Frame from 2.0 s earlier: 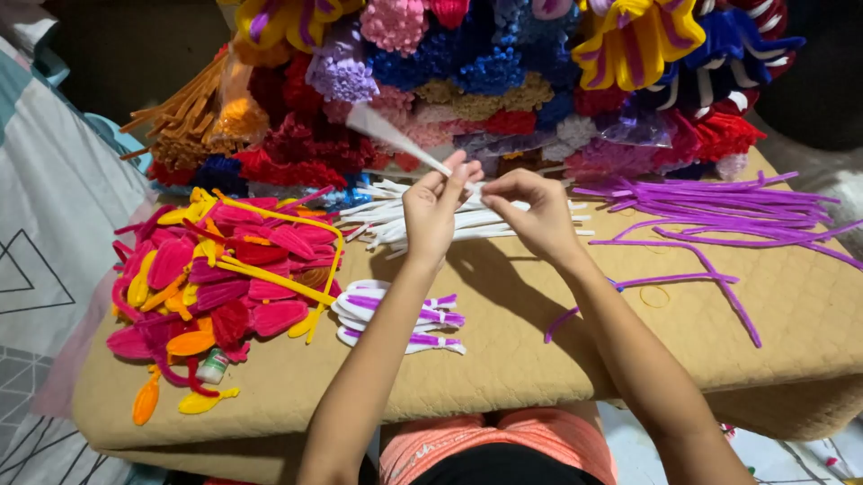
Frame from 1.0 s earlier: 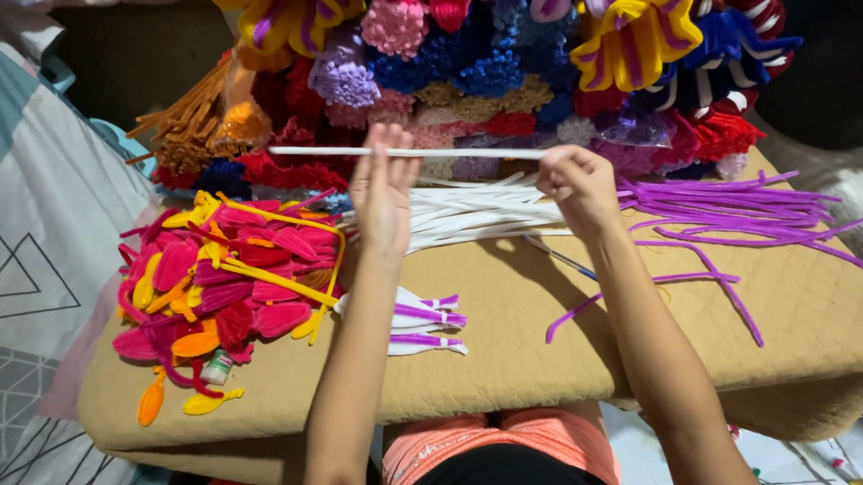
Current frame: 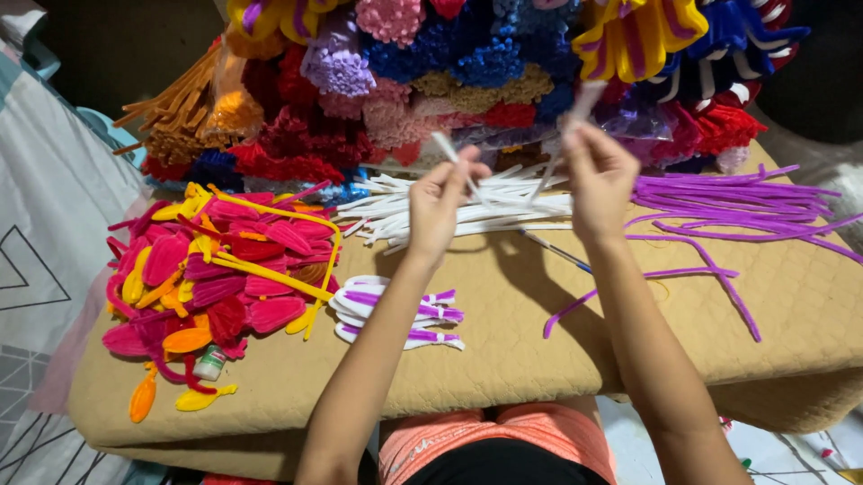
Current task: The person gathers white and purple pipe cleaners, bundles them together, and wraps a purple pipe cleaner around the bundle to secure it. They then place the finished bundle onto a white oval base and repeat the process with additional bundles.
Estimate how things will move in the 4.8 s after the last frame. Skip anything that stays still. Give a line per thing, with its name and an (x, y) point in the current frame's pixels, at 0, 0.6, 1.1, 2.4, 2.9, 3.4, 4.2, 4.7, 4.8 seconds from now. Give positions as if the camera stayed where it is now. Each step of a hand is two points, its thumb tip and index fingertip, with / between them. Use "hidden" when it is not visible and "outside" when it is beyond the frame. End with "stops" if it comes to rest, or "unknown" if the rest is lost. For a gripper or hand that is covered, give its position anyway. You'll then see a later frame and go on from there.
white pipe cleaner: (510, 216) (498, 241) (493, 240) (488, 218) (495, 277) stops
white pipe cleaner: hidden hidden hidden hidden hidden (460, 155) (447, 175) (449, 145) (462, 148)
left hand: (466, 161)/(486, 161) (488, 174)/(496, 165) (489, 179)/(495, 166) (362, 139)/(338, 131) (406, 147)/(414, 132) (491, 174)/(485, 159) (402, 139)/(407, 124) (363, 139)/(363, 114) (380, 141)/(379, 117)
right hand: (561, 135)/(567, 117) (502, 175)/(522, 161) (488, 188)/(511, 166) (520, 238)/(518, 228) (484, 216)/(484, 211) (494, 175)/(494, 166) (495, 202)/(489, 198) (597, 139)/(597, 122) (579, 146)/(579, 126)

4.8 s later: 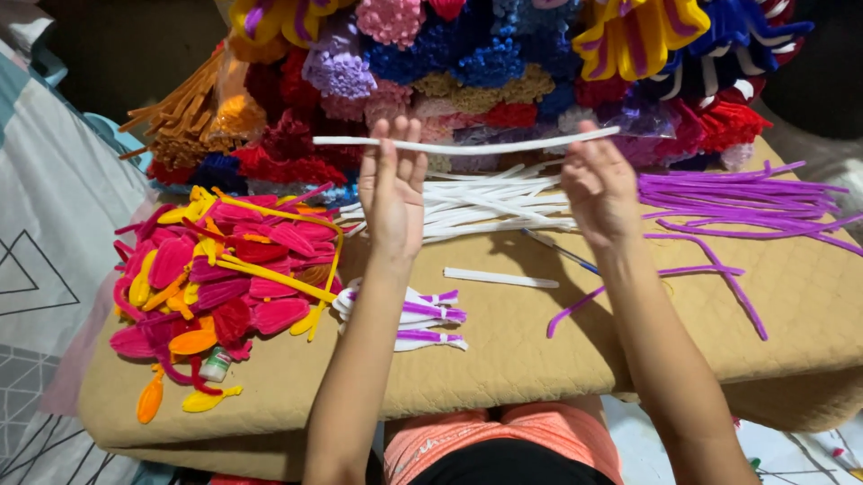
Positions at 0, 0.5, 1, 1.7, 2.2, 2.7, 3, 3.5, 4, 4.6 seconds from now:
white pipe cleaner: (467, 150) (510, 145) (498, 254) (466, 187) (449, 180) (474, 286) stops
white pipe cleaner: hidden hidden hidden hidden hidden hidden hidden (519, 154) (459, 177) (441, 171)
left hand: (384, 143)/(383, 119) (399, 149)/(408, 130) (492, 182)/(495, 176) (428, 162)/(439, 154) (409, 161)/(416, 148) (376, 146)/(346, 132) (412, 152)/(407, 134) (419, 151)/(437, 155) (406, 148)/(418, 135) (362, 142)/(372, 129)
right hand: (584, 146)/(584, 125) (615, 139)/(603, 131) (500, 196)/(505, 182) (481, 221)/(495, 182) (490, 205)/(493, 196) (535, 241)/(534, 223) (493, 224)/(493, 218) (534, 182)/(530, 177) (509, 212)/(506, 206) (559, 216)/(553, 204)

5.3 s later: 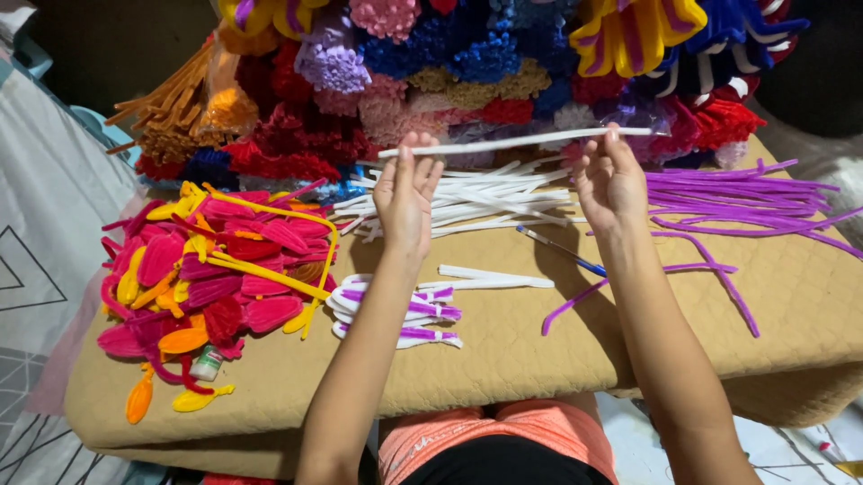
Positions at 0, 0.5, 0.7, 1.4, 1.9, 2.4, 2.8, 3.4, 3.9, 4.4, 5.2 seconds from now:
white pipe cleaner: (512, 141) (511, 254) (505, 257) (457, 175) (454, 177) (443, 171) (451, 176) (480, 268) stops
white pipe cleaner: hidden hidden hidden hidden hidden hidden hidden hidden (523, 116) (440, 170) (499, 150)
left hand: (402, 148)/(413, 132) (492, 178)/(496, 172) (495, 179)/(497, 172) (403, 149)/(412, 138) (402, 147)/(411, 135) (395, 149)/(404, 136) (394, 146)/(396, 129) (382, 144)/(385, 128) (427, 147)/(429, 126) (379, 135)/(385, 117) (396, 143)/(402, 125)
right hand: (609, 133)/(608, 129) (504, 182)/(513, 152) (497, 194)/(510, 165) (475, 208)/(483, 182) (473, 211)/(482, 185) (484, 195)/(488, 182) (498, 201)/(495, 196) (477, 229)/(475, 226) (523, 138)/(521, 133) (489, 200)/(485, 190) (605, 120)/(603, 115)

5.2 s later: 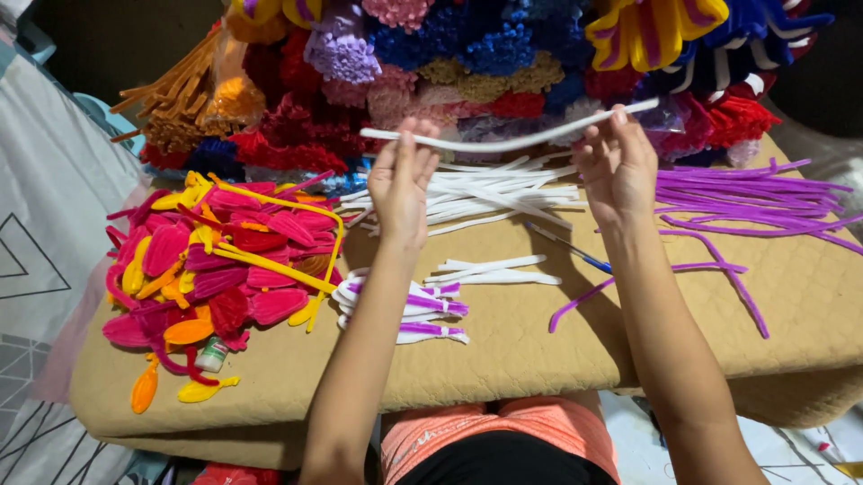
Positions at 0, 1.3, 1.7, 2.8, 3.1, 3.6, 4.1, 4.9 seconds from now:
white pipe cleaner: (510, 144) (447, 170) (437, 167) (498, 264) stops
purple pipe cleaner: hidden hidden hidden hidden hidden hidden (672, 177) (524, 213)
left hand: (405, 136)/(411, 118) (415, 150)/(420, 141) (404, 151)/(409, 139) (425, 144)/(427, 126) (438, 147)/(446, 135) (441, 150)/(451, 140) (451, 153)/(461, 145) (471, 151)/(483, 136)
right hand: (618, 115)/(616, 110) (470, 205)/(479, 183) (477, 197)/(483, 178) (715, 183)/(710, 175) (736, 205)/(726, 196) (683, 187)/(673, 182) (686, 184)/(685, 192) (493, 201)/(489, 200)

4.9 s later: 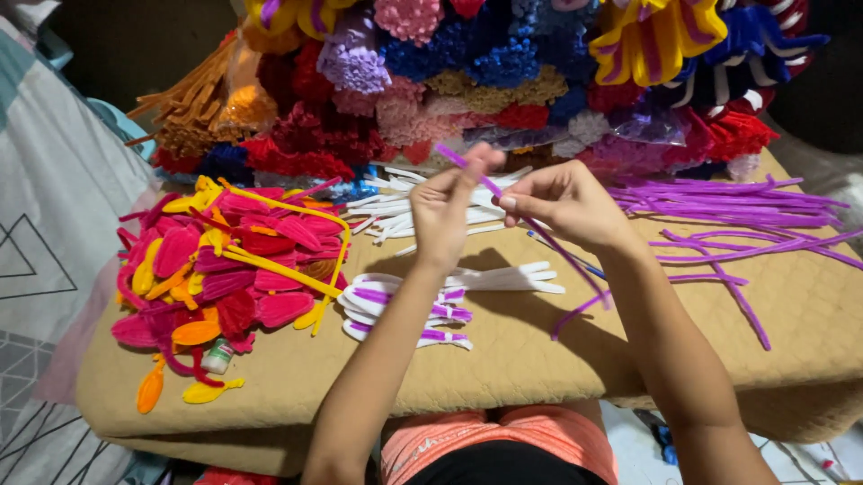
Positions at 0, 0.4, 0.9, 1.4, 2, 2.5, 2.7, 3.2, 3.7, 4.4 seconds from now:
purple pipe cleaner: (529, 220) (529, 213) (427, 158) (439, 130) (520, 139) (528, 228) (522, 245) (515, 234) (451, 172) (459, 149)
left hand: (479, 159)/(490, 145) (491, 166)/(499, 151) (337, 126)/(342, 106) (341, 133)/(343, 111) (431, 150)/(433, 131) (493, 172)/(498, 167) (508, 182)/(508, 178) (515, 183)/(515, 179) (421, 158)/(425, 148) (491, 170)/(490, 160)
right hand: (498, 208)/(495, 207) (501, 200)/(499, 197) (525, 200)/(521, 194) (582, 149)/(575, 143) (626, 131)/(625, 127) (560, 152)/(570, 133) (518, 181)/(534, 160) (513, 182)/(537, 169) (485, 203)/(493, 189) (498, 205)/(499, 191)

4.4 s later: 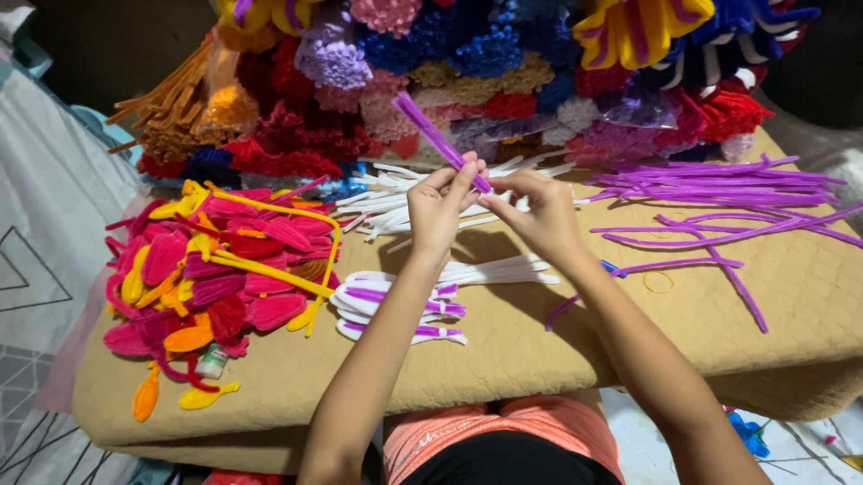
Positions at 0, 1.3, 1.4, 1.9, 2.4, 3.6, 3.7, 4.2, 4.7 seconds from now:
white pipe cleaner: (492, 265) (495, 146) (496, 150) (506, 185) (506, 183) (515, 175) (520, 175) (520, 154) (451, 147)
purple pipe cleaner: (442, 143) (485, 146) (486, 150) (432, 141) (448, 150) (464, 137) (475, 129) (512, 146) (442, 138)
left hand: (476, 163)/(475, 153) (505, 183)/(500, 183) (504, 184)/(500, 186) (471, 157)/(466, 166) (483, 165)/(484, 171) (518, 194)/(507, 185) (527, 193)/(516, 179) (512, 204)/(511, 200) (488, 176)/(480, 179)
right hand: (485, 199)/(485, 184) (502, 193)/(505, 187) (505, 190)/(509, 184) (506, 191)/(506, 195) (503, 189)/(503, 196) (512, 186)/(510, 188) (517, 184)/(515, 184) (503, 227)/(504, 225) (558, 276)/(550, 272)

